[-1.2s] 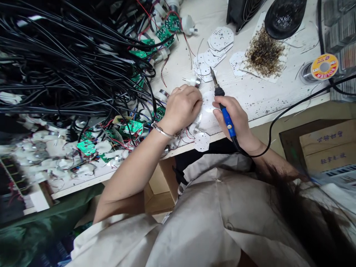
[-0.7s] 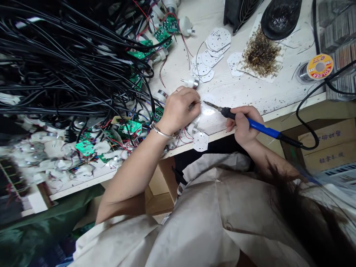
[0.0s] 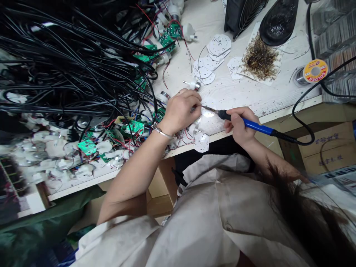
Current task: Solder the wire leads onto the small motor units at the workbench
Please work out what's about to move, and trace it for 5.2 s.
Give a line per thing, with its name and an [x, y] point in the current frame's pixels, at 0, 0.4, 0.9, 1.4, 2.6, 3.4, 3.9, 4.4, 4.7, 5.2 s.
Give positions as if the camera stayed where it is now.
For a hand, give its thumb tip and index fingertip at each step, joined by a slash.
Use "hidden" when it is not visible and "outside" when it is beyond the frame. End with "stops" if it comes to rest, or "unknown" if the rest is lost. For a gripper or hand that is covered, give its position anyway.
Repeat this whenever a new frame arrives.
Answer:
blue soldering iron: [242, 121] [244, 122] [246, 115] [249, 113] [246, 124] [244, 120] [244, 119] [244, 119] [245, 120] [248, 120]
small motor with white cap and wire leads: [194, 85] [194, 85] [194, 85] [197, 69] [193, 88] stops
left hand: [198, 106]/[200, 109] [198, 106]/[200, 109] [198, 98]/[196, 99] [201, 59]/[203, 55] [199, 106]/[200, 109] stops
right hand: [232, 113]/[225, 113] [236, 113]/[230, 113] [239, 110]/[239, 101] [243, 110]/[243, 100] [236, 117]/[230, 113] [235, 110]/[227, 113] [236, 108]/[229, 112] [236, 109]/[229, 112] [238, 109]/[229, 111] [243, 110]/[233, 109]

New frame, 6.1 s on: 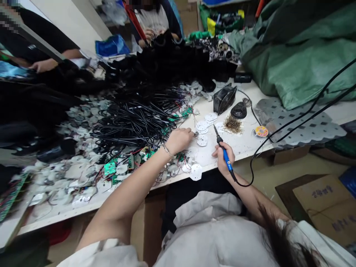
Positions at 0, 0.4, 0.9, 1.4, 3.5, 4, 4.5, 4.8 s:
blue soldering iron: [224, 151] [222, 152] [219, 155] [222, 153] [208, 147] stops
white octagonal LED plate: [202, 140] [167, 123] [152, 144] [159, 149] stops
left hand: [191, 136]/[191, 139] [159, 129]/[162, 130] [145, 154]/[145, 152] [204, 131]/[202, 125] [166, 129]/[168, 129] [174, 133]/[171, 131] [172, 135]/[169, 131] [164, 132]/[165, 127]
right hand: [219, 149]/[219, 144] [217, 148]/[216, 143] [214, 152]/[212, 147] [216, 153]/[215, 148] [205, 149]/[200, 141] stops

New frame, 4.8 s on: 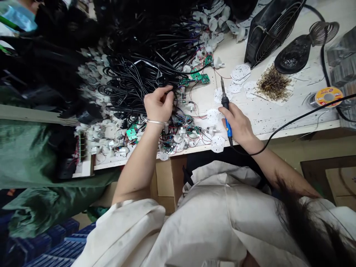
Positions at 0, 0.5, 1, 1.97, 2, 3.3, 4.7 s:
blue soldering iron: [227, 116] [228, 114] [231, 113] [225, 110] [224, 110] [244, 123] [244, 123]
left hand: [173, 95]/[174, 87] [191, 93]/[187, 94] [191, 105]/[191, 105] [203, 110]/[206, 110] [203, 109]/[206, 109] [204, 113]/[205, 118] [204, 113]/[205, 117]
right hand: [225, 118]/[217, 109] [227, 116]/[218, 105] [229, 116]/[221, 103] [215, 122]/[215, 101] [215, 121]/[214, 101] [237, 111]/[230, 116] [238, 113]/[231, 116]

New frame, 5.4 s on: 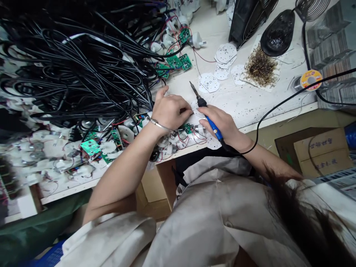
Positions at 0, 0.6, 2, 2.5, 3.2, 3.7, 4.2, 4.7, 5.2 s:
blue soldering iron: [208, 118] [206, 119] [288, 88] [237, 117] [216, 120] [236, 121] [231, 124] [234, 122] [211, 116]
right hand: [199, 122]/[195, 111] [199, 122]/[193, 113] [288, 71]/[278, 72] [230, 106]/[223, 111] [206, 124]/[204, 114] [229, 114]/[221, 116] [222, 116]/[216, 118] [225, 117]/[220, 111] [203, 121]/[198, 109]

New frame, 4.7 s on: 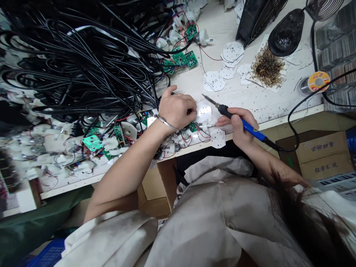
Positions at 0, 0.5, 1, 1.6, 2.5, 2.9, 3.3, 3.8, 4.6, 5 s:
blue soldering iron: [240, 122] [216, 115] [234, 110] [251, 120] [243, 120] [242, 119] [250, 119] [277, 112] [297, 91] [294, 88]
white octagonal LED plate: [204, 113] [204, 111] [207, 101] stops
small motor with white cap and wire leads: [205, 38] [205, 38] [205, 38] [201, 83] [200, 85] [199, 85] [200, 85] [206, 84] [193, 75] [192, 76]
left hand: [193, 112]/[195, 115] [193, 109]/[195, 111] [200, 69]/[201, 75] [199, 90]/[197, 93] [195, 111]/[196, 113] [195, 110]/[196, 114] [195, 111]/[196, 114] [208, 86]/[207, 87] [199, 38]/[195, 52] [198, 85]/[195, 91]
right hand: [231, 116]/[225, 110] [208, 119]/[203, 107] [223, 114]/[224, 102] [247, 119]/[242, 109] [238, 110]/[229, 116] [235, 108]/[227, 115] [250, 107]/[237, 110] [282, 99]/[266, 100] [306, 73]/[288, 74] [300, 72]/[289, 74]

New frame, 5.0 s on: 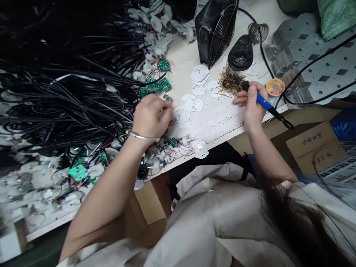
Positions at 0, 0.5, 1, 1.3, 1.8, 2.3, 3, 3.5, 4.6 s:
blue soldering iron: [257, 96] [219, 118] [213, 119] [214, 119] [220, 116] [212, 122] [211, 123] [214, 124] [228, 116]
left hand: [171, 106]/[172, 110] [175, 119]/[178, 123] [175, 119]/[178, 123] [174, 120]/[178, 122] [175, 119]/[178, 122] [175, 120]/[178, 123] [175, 120]/[178, 123] [175, 120]/[178, 123] [176, 123]/[178, 127]
right hand: [256, 83]/[251, 84] [209, 108]/[206, 114] [201, 111]/[200, 116] [203, 111]/[201, 116] [213, 107]/[208, 112] [201, 116]/[198, 120] [200, 117]/[197, 120] [204, 117]/[200, 119] [218, 107]/[214, 115]

